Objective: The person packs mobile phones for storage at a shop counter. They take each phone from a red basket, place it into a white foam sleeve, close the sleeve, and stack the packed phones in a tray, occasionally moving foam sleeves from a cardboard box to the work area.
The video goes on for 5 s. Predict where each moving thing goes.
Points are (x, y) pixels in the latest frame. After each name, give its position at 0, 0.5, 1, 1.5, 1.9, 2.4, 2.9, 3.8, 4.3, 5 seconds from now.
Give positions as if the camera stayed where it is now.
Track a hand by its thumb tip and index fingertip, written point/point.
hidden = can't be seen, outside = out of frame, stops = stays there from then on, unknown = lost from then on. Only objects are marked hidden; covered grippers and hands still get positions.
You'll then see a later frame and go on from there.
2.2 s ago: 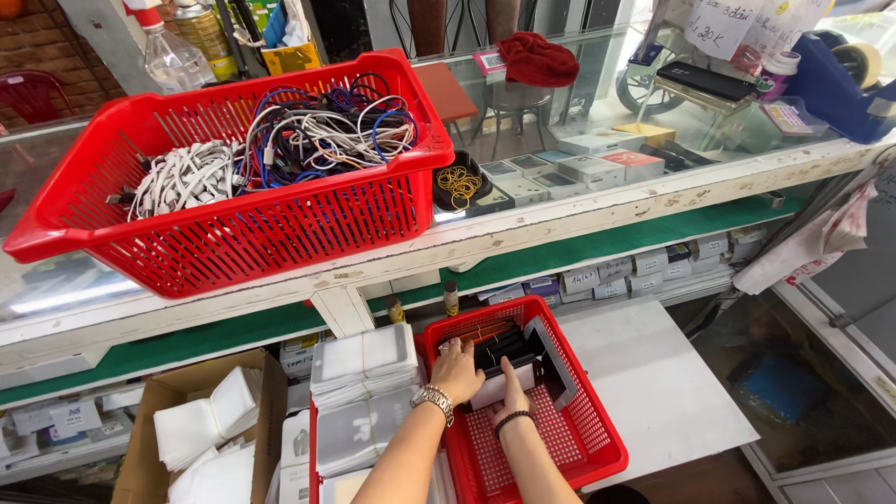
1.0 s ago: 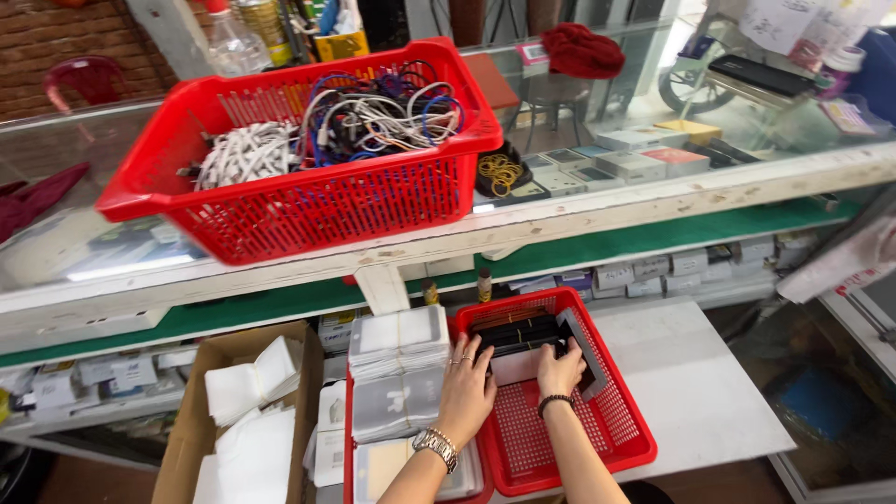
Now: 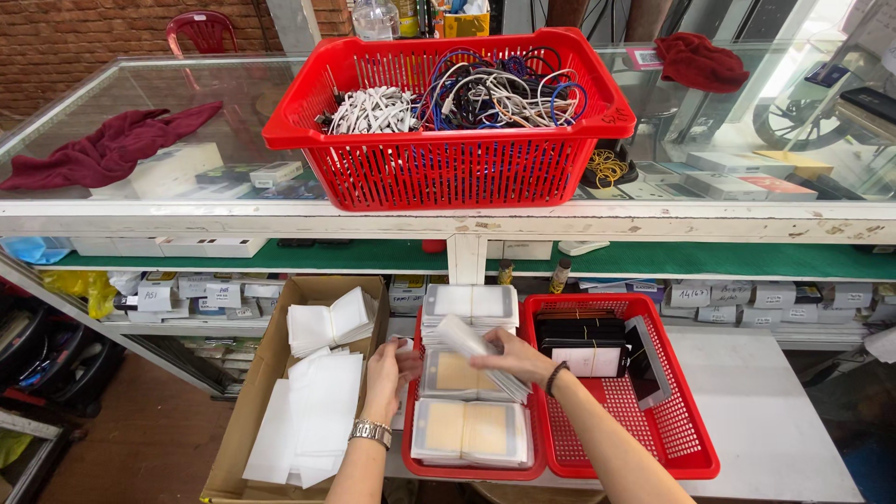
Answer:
thin rubber band: (470, 346) (463, 350) (485, 336) (484, 291) hidden hidden hidden hidden hidden hidden
white foam sleeve: (469, 343) (450, 368) (467, 395) (460, 377) (474, 368) (464, 367) (461, 363) (502, 381) (521, 344) (484, 368)
black screen protector: (469, 343) (450, 368) (467, 395) (461, 377) (474, 368) (465, 367) (462, 363) (502, 381) (519, 323) (602, 397)
left hand: (398, 331)/(416, 337) (430, 348)/(466, 350) (473, 396)/(478, 390) (456, 376)/(469, 370) (463, 346)/(460, 342) (455, 361)/(469, 354) (458, 347)/(469, 348) (450, 352)/(433, 347) (526, 327)/(516, 329) (480, 342)/(477, 341)
right hand: (469, 363)/(483, 339) (466, 345)/(474, 337) (492, 349)/(491, 354) (486, 302)/(489, 287) (475, 361)/(474, 344) (475, 366)/(491, 339) (467, 361)/(485, 330) (505, 372)/(512, 354) (528, 358)/(521, 341) (622, 361)/(627, 360)

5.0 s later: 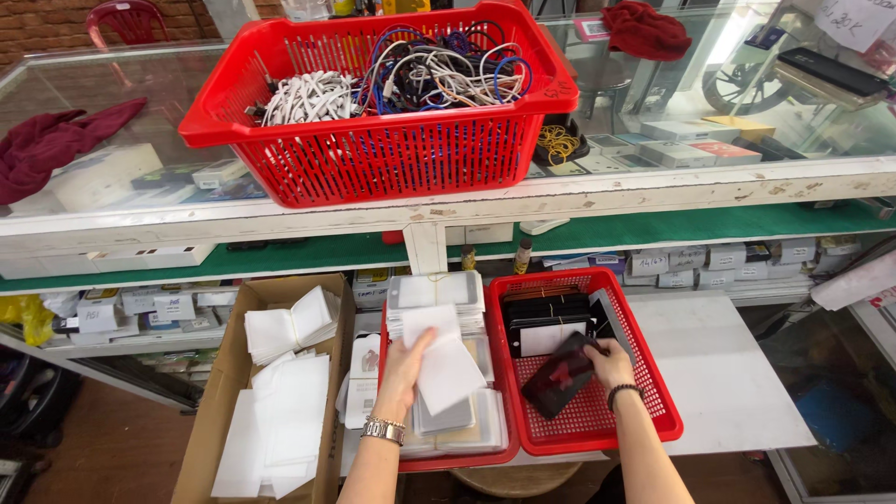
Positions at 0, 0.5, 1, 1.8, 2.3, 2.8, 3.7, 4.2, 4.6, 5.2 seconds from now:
white foam sleeve: (442, 358) (414, 351) (278, 385) (270, 418) (270, 418) hidden hidden hidden hidden hidden
black screen protector: (561, 375) (531, 386) (531, 386) (531, 386) (531, 386) hidden hidden hidden hidden hidden
white foam sleeve: (447, 410) (447, 410) (415, 379) (443, 346) (459, 386) (316, 382) (278, 414) (278, 414) (278, 414) hidden
black screen protector: hidden hidden (418, 379) (443, 343) (502, 300) (536, 378) (524, 387) (524, 387) hidden hidden
white foam sleeve: hidden hidden hidden hidden hidden (438, 380) (443, 351) (462, 358) (393, 356) (276, 406)
black screen protector: hidden hidden hidden hidden hidden (438, 380) (442, 351) (458, 341) (544, 362) (521, 382)
left hand: (433, 333)/(432, 332) (397, 327)/(398, 326) (278, 351)/(255, 357) (449, 322)/(451, 320) (483, 363)/(483, 362) (320, 355)/(305, 348) (428, 318)/(430, 313) (468, 339)/(467, 343) (391, 328)/(389, 332) (305, 363)/(244, 340)
right hand: (579, 338)/(585, 336) (449, 337)/(463, 324) (424, 382)/(464, 359) (458, 354)/(456, 348) (523, 265)/(520, 262) (526, 353)/(536, 328) (455, 342)/(455, 334) (477, 300)/(475, 294) (556, 314)/(565, 310) (432, 370)/(462, 343)

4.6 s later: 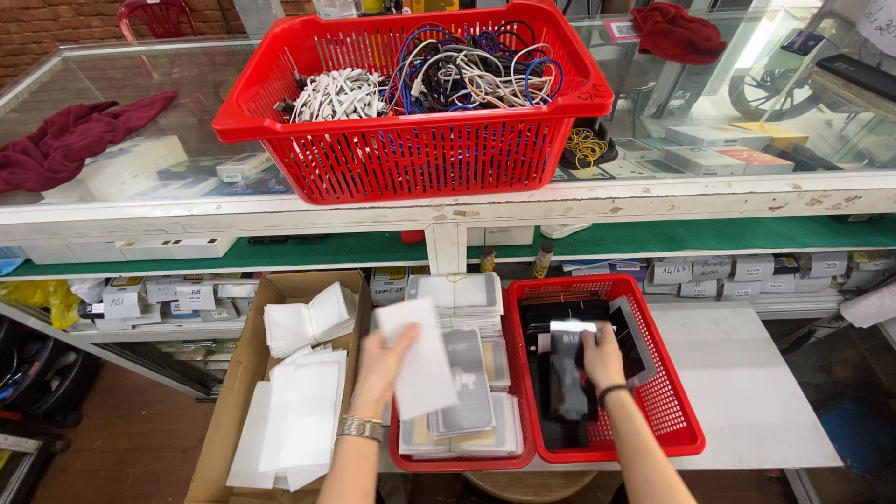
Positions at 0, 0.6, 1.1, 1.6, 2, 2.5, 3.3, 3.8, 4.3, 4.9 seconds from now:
white foam sleeve: (417, 357) (300, 402) (297, 404) (297, 404) hidden hidden hidden hidden hidden hidden
black screen protector: (571, 371) (551, 392) (551, 392) (551, 392) hidden hidden hidden hidden hidden hidden
white foam sleeve: (463, 379) (458, 375) (451, 332) (483, 372) (361, 360) (300, 399) (300, 404) (300, 404) hidden hidden
black screen protector: (463, 379) (458, 375) (450, 332) (502, 306) (559, 388) (554, 391) (554, 391) (554, 391) hidden hidden
white foam sleeve: hidden hidden hidden hidden (459, 377) (455, 377) (463, 341) (458, 389) (300, 398) (296, 404)
black screen protector: hidden hidden hidden hidden (459, 377) (455, 377) (462, 332) (547, 299) (552, 381) (552, 393)
white foam sleeve: hidden hidden hidden hidden hidden hidden hidden hidden (451, 380) (472, 373)
black screen protector: hidden hidden hidden hidden hidden hidden hidden hidden (451, 380) (472, 373)
left hand: (415, 329)/(413, 332) (328, 359)/(269, 334) (441, 301)/(447, 296) (496, 350)/(496, 354) (359, 328)/(355, 330) (336, 347)/(286, 313) (467, 315)/(472, 319) (472, 364)/(472, 363) (310, 371)/(265, 351) (435, 342)/(420, 334)
right hand: (582, 321)/(591, 317) (454, 373)/(486, 347) (466, 351)/(465, 342) (518, 281)/(514, 280) (557, 338)/(570, 328) (459, 362)/(482, 355) (484, 328)/(484, 320) (585, 260)/(582, 262) (535, 328)/(548, 322) (481, 348)/(491, 340)

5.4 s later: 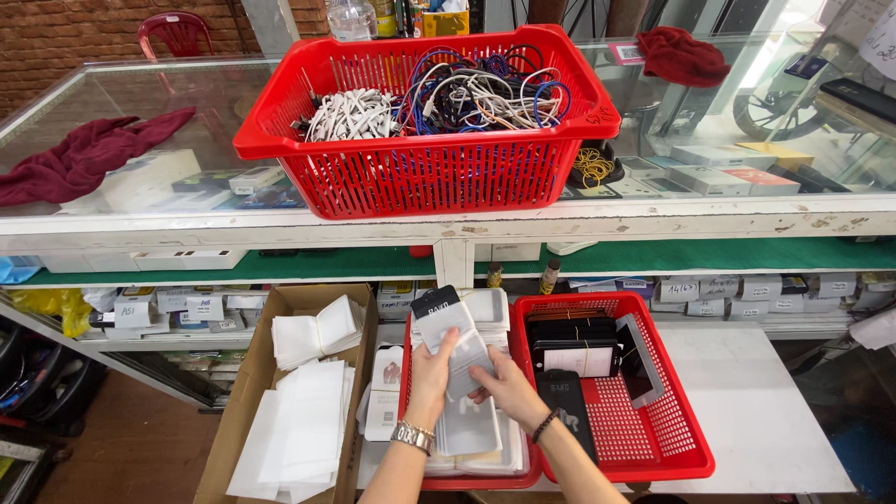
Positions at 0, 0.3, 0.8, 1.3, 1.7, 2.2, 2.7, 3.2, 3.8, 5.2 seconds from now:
white foam sleeve: (455, 353) (495, 383) (313, 365) (306, 417) (306, 417) (306, 417) hidden hidden hidden hidden
black screen protector: (449, 337) (498, 347) (574, 400) (564, 414) (564, 414) (564, 414) hidden hidden hidden hidden
white foam sleeve: hidden hidden (464, 397) (462, 394) (485, 370) (478, 376) (381, 371) (302, 419) (302, 419) hidden
black screen protector: hidden hidden (464, 397) (462, 394) (485, 370) (477, 364) (570, 396) (561, 415) (561, 415) hidden
white foam sleeve: hidden hidden hidden hidden hidden hidden (468, 399) (463, 400) (461, 358) (337, 380)
black screen protector: hidden hidden hidden hidden hidden hidden (468, 399) (463, 400) (461, 358) (562, 414)
left hand: (452, 330)/(453, 325) (502, 366)/(501, 366) (319, 347)/(301, 355) (422, 354)/(416, 342) (452, 345)/(451, 339) (483, 351)/(484, 355) (381, 344)/(377, 346) (367, 354)/(316, 326) (454, 327)/(460, 325) (338, 350)/(313, 350)
right hand: (469, 371)/(465, 362) (509, 311)/(503, 308) (574, 353)/(591, 349) (454, 391)/(490, 353) (491, 357)/(496, 349) (491, 330)/(491, 324) (567, 341)/(575, 341) (461, 391)/(493, 380) (475, 368)/(475, 361) (466, 379)/(497, 373)

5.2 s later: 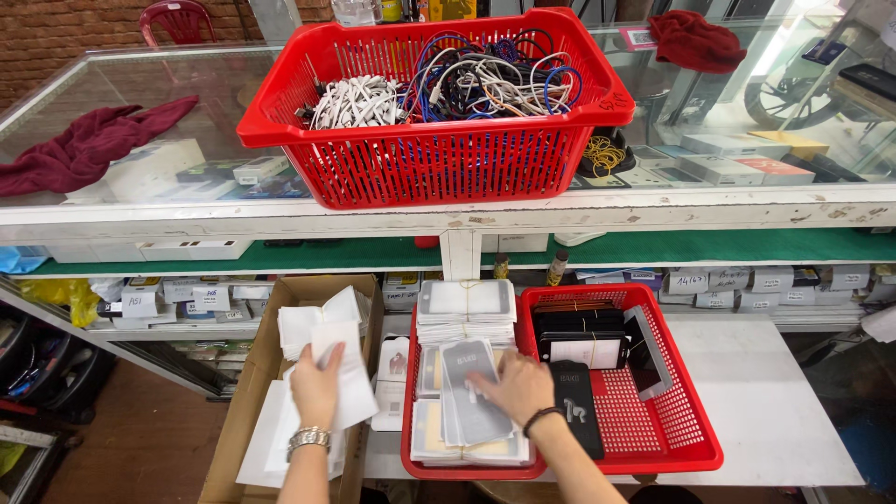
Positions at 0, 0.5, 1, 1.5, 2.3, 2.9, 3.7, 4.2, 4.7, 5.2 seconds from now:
white foam sleeve: (343, 374) (316, 408) (316, 408) (316, 408) hidden hidden hidden hidden hidden hidden
white foam sleeve: (475, 391) (500, 365) (489, 352) (441, 356) (317, 406) (317, 406) (317, 406) hidden hidden hidden
black screen protector: (475, 391) (500, 365) (491, 341) (592, 378) (575, 407) (575, 407) hidden hidden hidden hidden
white foam sleeve: hidden hidden hidden (491, 386) (479, 364) (484, 357) (420, 372) (317, 406) stops
black screen protector: hidden hidden hidden (491, 386) (479, 364) (486, 350) (591, 389) (575, 411) stops
white foam sleeve: hidden hidden hidden hidden hidden hidden (474, 393) (467, 393) (480, 366) (487, 371)
black screen protector: hidden hidden hidden hidden hidden hidden (474, 393) (467, 393) (480, 366) (489, 361)
left hand: (344, 344)/(319, 343) (447, 348)/(443, 344) (493, 335)/(496, 337) (433, 333)/(434, 334) (422, 338)/(417, 327) (492, 329)/(495, 336) (420, 339)/(420, 345) (349, 350)/(297, 330) (466, 326)/(466, 320) (500, 347)/(500, 350)
right hand: (475, 373)/(506, 368) (504, 351)/(511, 350) (513, 327)/(513, 323) (596, 339)/(609, 340) (483, 352)/(487, 349) (512, 326)/(511, 316) (606, 349)/(618, 331) (458, 387)/(499, 351) (492, 358)/(487, 354) (503, 319)/(501, 314)

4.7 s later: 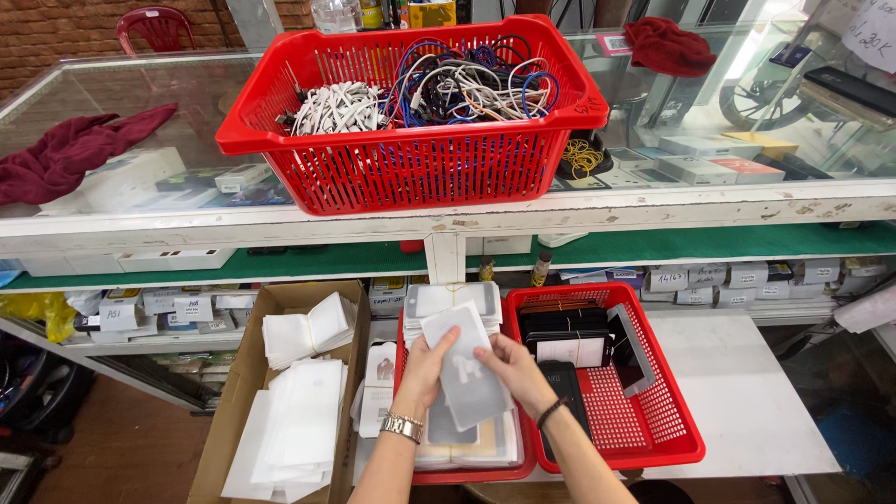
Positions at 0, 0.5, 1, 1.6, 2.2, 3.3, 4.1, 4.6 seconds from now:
white foam sleeve: (466, 365) (473, 370) (437, 366) (310, 404) (301, 414) (301, 414) hidden hidden
black screen protector: (466, 365) (475, 360) (564, 397) (559, 406) (559, 406) hidden hidden hidden
white foam sleeve: hidden hidden (455, 424) (450, 393) (463, 348) (473, 379) (300, 395) (328, 392)
black screen protector: hidden hidden hidden (451, 393) (461, 340) (564, 403) (555, 405) (570, 400)
left hand: (452, 326)/(452, 320) (485, 346)/(486, 349) (434, 332)/(435, 334) (313, 376)/(279, 379) (465, 330)/(468, 328) (476, 350)/(476, 352) (335, 366)/(275, 333) (526, 360)/(522, 344)
right hand: (478, 357)/(474, 353) (487, 318)/(486, 313) (555, 348)/(565, 342) (441, 391)/(477, 348) (467, 360)/(462, 345) (561, 356)/(565, 342) (552, 358)/(586, 365) (552, 380)/(562, 375)

